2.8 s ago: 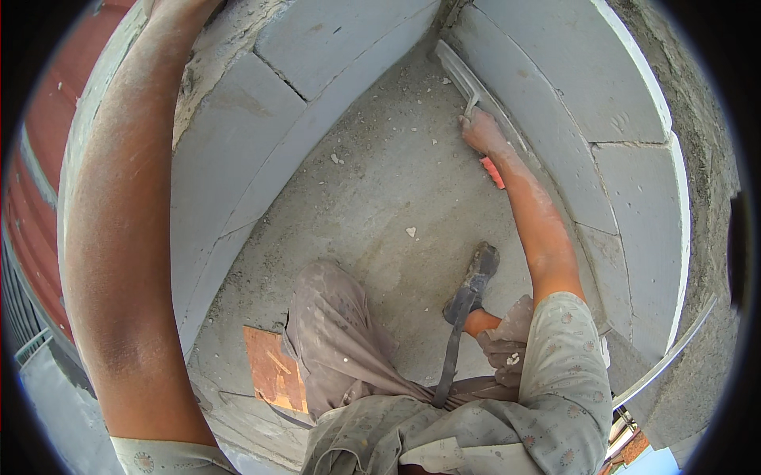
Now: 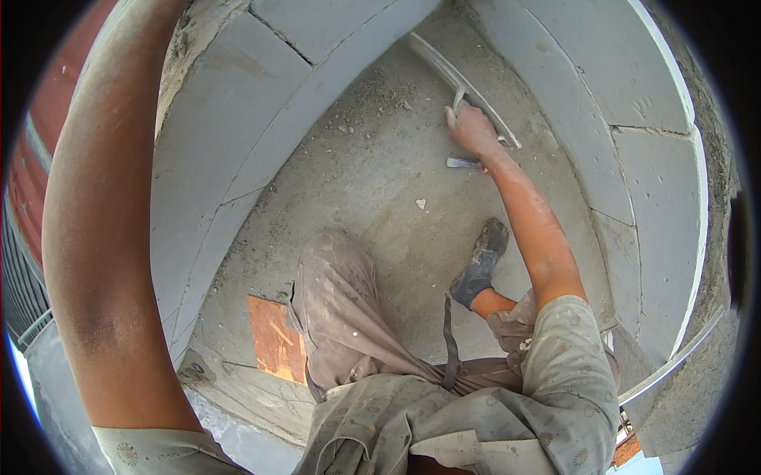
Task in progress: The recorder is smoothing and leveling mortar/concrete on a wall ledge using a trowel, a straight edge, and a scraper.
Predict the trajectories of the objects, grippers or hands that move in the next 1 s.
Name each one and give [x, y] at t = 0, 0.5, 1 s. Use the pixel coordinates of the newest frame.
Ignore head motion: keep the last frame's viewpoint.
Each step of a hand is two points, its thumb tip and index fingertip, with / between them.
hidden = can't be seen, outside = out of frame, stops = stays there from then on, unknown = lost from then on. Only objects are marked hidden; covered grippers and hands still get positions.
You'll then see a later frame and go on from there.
long metal finishing trowel: [466, 90] [424, 107] [370, 145]
right hand: [447, 109]/[459, 111] [396, 124]/[405, 129] [377, 176]/[386, 167]

